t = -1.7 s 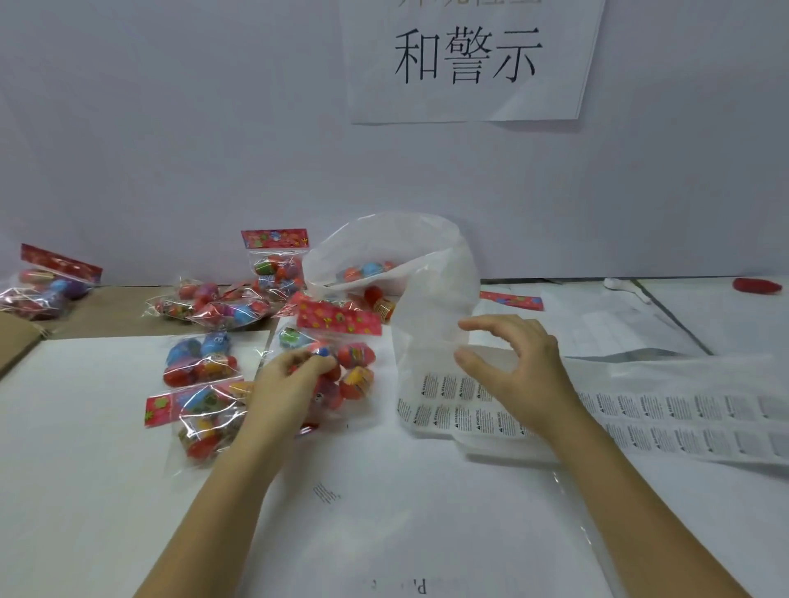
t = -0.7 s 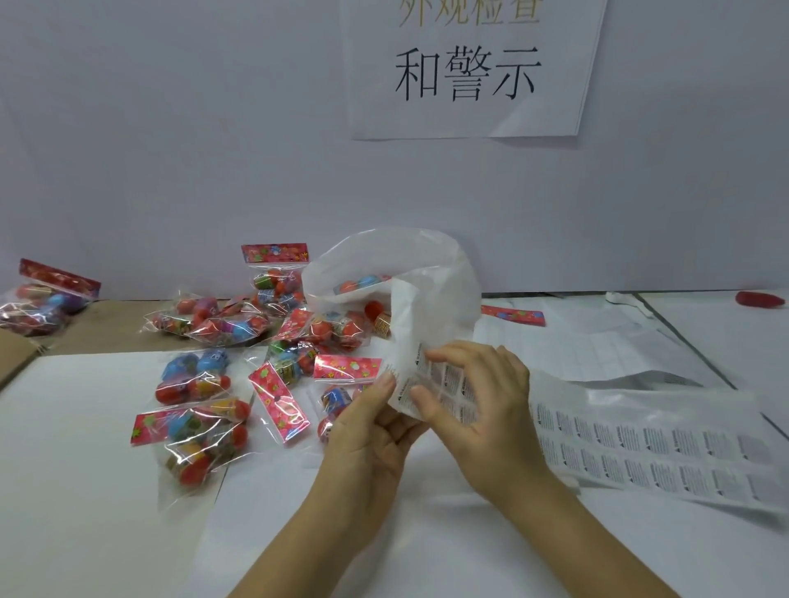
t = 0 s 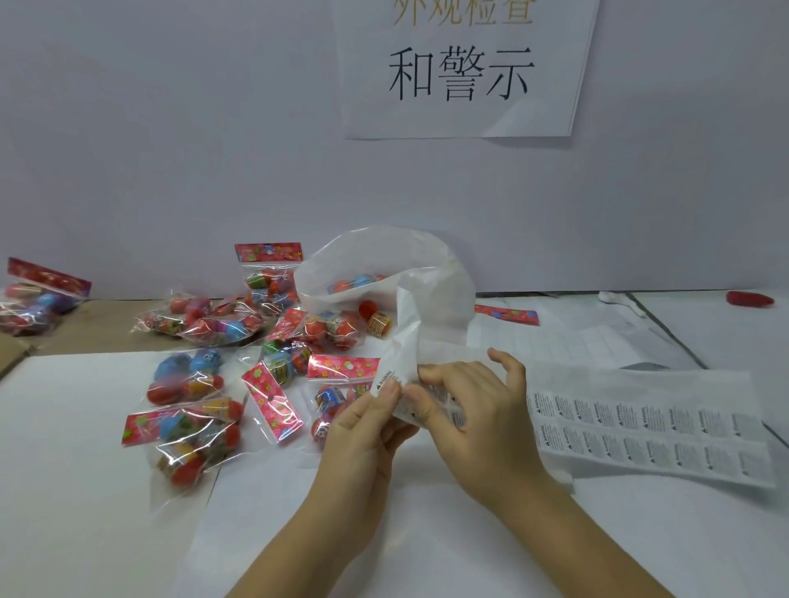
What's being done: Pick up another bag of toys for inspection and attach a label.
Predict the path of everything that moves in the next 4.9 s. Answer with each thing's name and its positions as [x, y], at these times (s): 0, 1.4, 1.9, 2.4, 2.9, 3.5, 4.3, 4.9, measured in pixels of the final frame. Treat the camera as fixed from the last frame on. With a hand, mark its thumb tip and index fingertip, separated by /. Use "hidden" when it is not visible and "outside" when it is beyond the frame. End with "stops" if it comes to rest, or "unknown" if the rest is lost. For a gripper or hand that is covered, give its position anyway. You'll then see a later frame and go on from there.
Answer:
clear bag of toy eggs with red header (red, purple, orange eggs): [338, 395] [338, 395] [338, 395] [338, 395] [338, 395] [342, 404] [348, 345] [431, 383]
long white sheet of warning labels: [555, 413] [543, 409] [542, 407] [551, 422] [562, 428] [573, 437] stops
small white warning label: hidden hidden hidden hidden hidden hidden [462, 295] [547, 271]
left hand: [399, 383]/[426, 375] [396, 382]/[428, 362] [392, 380]/[423, 358] [389, 380]/[420, 381] [344, 378]/[307, 386] [374, 411]/[343, 396] [339, 347]/[361, 333] [382, 378]/[392, 359]
right hand: [413, 381]/[415, 382] [427, 372]/[416, 374] [418, 383]/[414, 363] [426, 386]/[432, 360] [428, 389]/[438, 322] [430, 383]/[436, 332] [387, 407]/[463, 303] [461, 342]/[545, 274]

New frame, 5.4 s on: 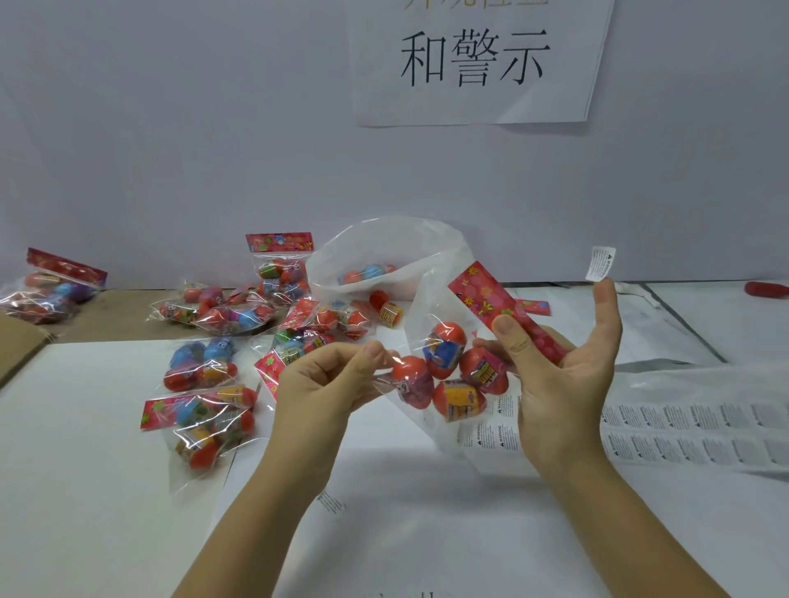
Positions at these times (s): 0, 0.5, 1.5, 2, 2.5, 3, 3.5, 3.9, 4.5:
clear bag of toy eggs with red header (red, purple, orange eggs): [466, 355] [458, 355] [394, 356] [366, 353] [399, 337] [353, 337] [453, 359] [412, 355] [352, 382]
small white warning label: [600, 263] [584, 282] [509, 280] [476, 303] [536, 269] [500, 312] [539, 277] [538, 264] [445, 369]
left hand: [377, 345]/[395, 356] [387, 350]/[399, 349] [337, 325]/[367, 329] [358, 339]/[364, 316] [353, 343]/[349, 335] [374, 343]/[376, 335] [407, 362]/[440, 334] [417, 354]/[411, 333] [405, 406]/[347, 313]
right hand: [493, 319]/[587, 266] [492, 330]/[578, 285] [439, 355]/[511, 286] [431, 375]/[480, 302] [447, 354]/[539, 285] [428, 386]/[496, 308] [409, 377]/[535, 279] [403, 381]/[529, 267] [447, 362]/[443, 362]

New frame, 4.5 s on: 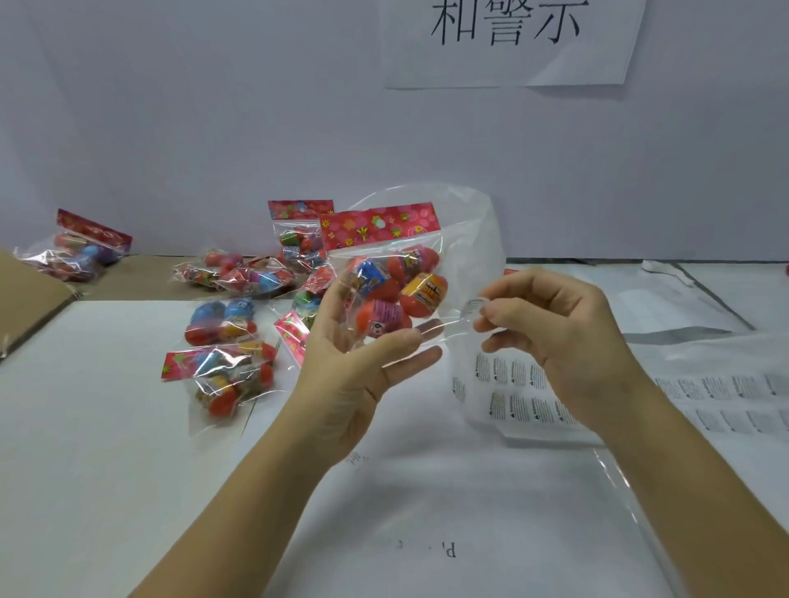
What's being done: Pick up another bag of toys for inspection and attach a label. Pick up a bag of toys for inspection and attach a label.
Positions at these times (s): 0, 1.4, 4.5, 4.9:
small white warning label: [475, 309] [447, 336] hidden hidden
left hand: [431, 349]/[372, 263] [444, 360]/[384, 267] [421, 348]/[409, 330] [354, 353]/[335, 299]
right hand: [477, 305]/[474, 301] [455, 334]/[499, 245] [685, 316]/[689, 288] [508, 370]/[528, 318]

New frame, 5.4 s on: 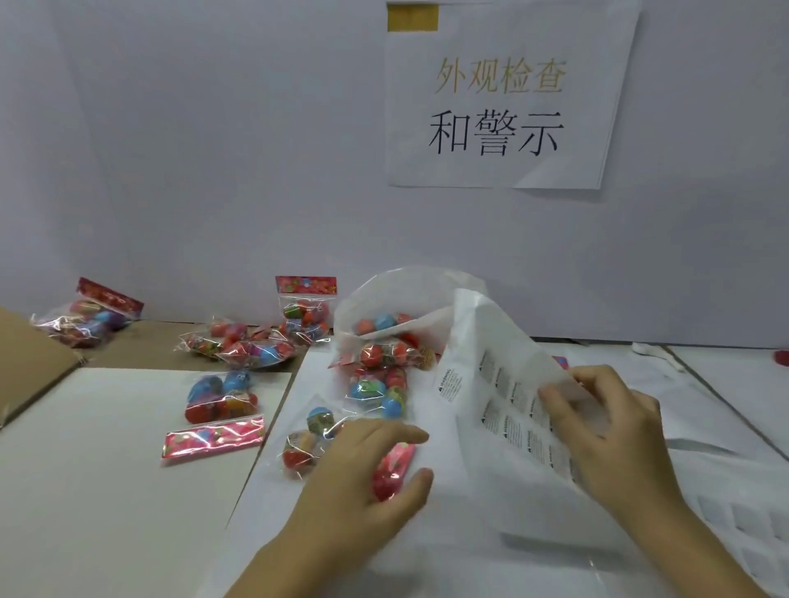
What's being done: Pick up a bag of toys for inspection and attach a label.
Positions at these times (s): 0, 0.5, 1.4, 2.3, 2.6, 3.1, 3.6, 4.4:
long white sheet of warning labels: [567, 450] [552, 470] [595, 493] stops
clear bag of toy eggs with red header (three red, one blue): [335, 446] [346, 457] [460, 420] [507, 419] [510, 422] [422, 433] [368, 384] [415, 385]
left hand: [433, 471]/[435, 436] [350, 435]/[298, 381] [394, 407]/[429, 405] [417, 432]/[418, 453] [421, 435]/[427, 461] [416, 444]/[421, 417] [367, 391]/[367, 368] [387, 378]/[413, 389]
right hand: [542, 388]/[555, 389] [555, 401]/[564, 362] [472, 400]/[468, 385] [539, 372]/[528, 367] [542, 368]/[534, 364] [500, 379]/[465, 382] [447, 444]/[442, 453] [437, 438]/[441, 407]

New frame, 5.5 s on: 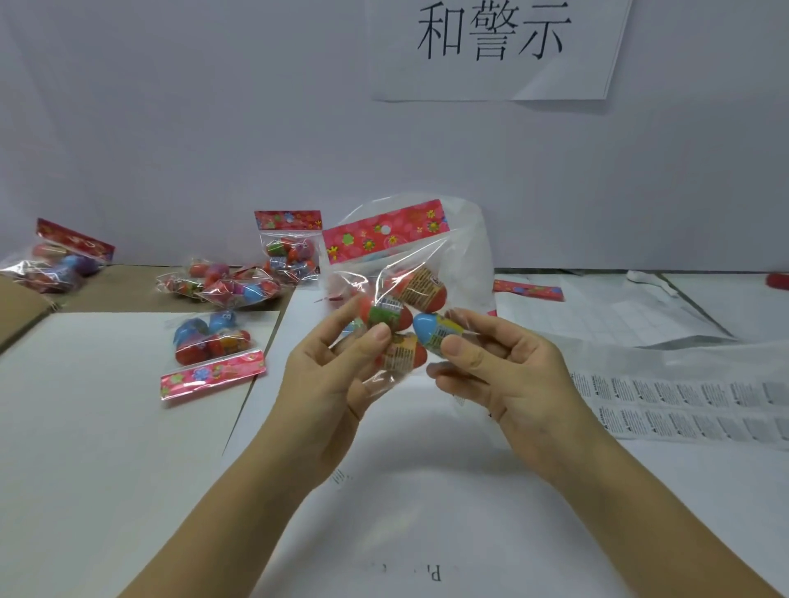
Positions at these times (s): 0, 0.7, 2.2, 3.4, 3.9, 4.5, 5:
long white sheet of warning labels: [598, 392] [598, 392] [598, 392] [624, 401] [621, 406] [600, 396] [601, 397]
clear bag of toy eggs with red header (three red, one blue): [397, 296] [415, 328] [393, 339] [393, 379] [372, 349] stops
left hand: [384, 334]/[379, 294] [420, 338]/[418, 309] [416, 380]/[396, 326] [405, 364]/[387, 332] [451, 348]/[459, 330] [431, 363]/[441, 342] [428, 369]/[437, 340]
right hand: [447, 349]/[441, 314] [408, 377]/[426, 321] [457, 321]/[444, 343] [484, 336]/[488, 284] [456, 349]/[499, 247] [425, 353]/[452, 341] [449, 345]/[443, 342]

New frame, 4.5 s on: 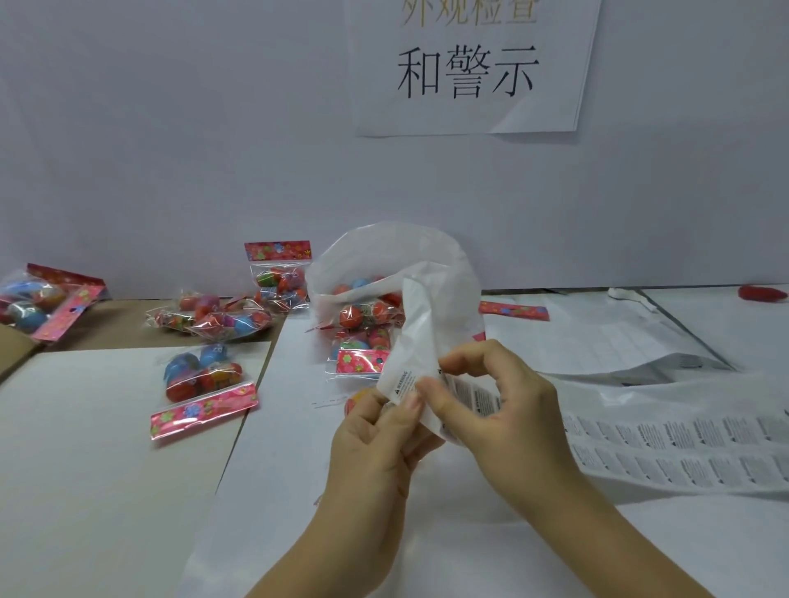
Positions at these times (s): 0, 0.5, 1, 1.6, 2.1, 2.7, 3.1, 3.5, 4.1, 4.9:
long white sheet of warning labels: [579, 425] [582, 425] [578, 423] [584, 424] [594, 426] [565, 430] [596, 412] [604, 422] stops
small white warning label: hidden hidden hidden hidden hidden hidden hidden [437, 361] [425, 346] [476, 341]
left hand: [422, 394]/[431, 370] [419, 399]/[426, 368] [409, 389]/[418, 373] [413, 393]/[423, 377] [412, 387]/[427, 373] [462, 462]/[485, 475] [444, 439]/[460, 446] [423, 404]/[440, 374] [435, 403]/[428, 355] [406, 382]/[381, 328]
right hand: [415, 384]/[440, 371] [438, 374]/[432, 371] [412, 389]/[425, 376] [434, 381]/[438, 380] [457, 361]/[456, 371] [422, 393]/[411, 392] [531, 321]/[529, 331] [454, 354]/[464, 372] [429, 370]/[420, 351] [481, 353]/[474, 351]

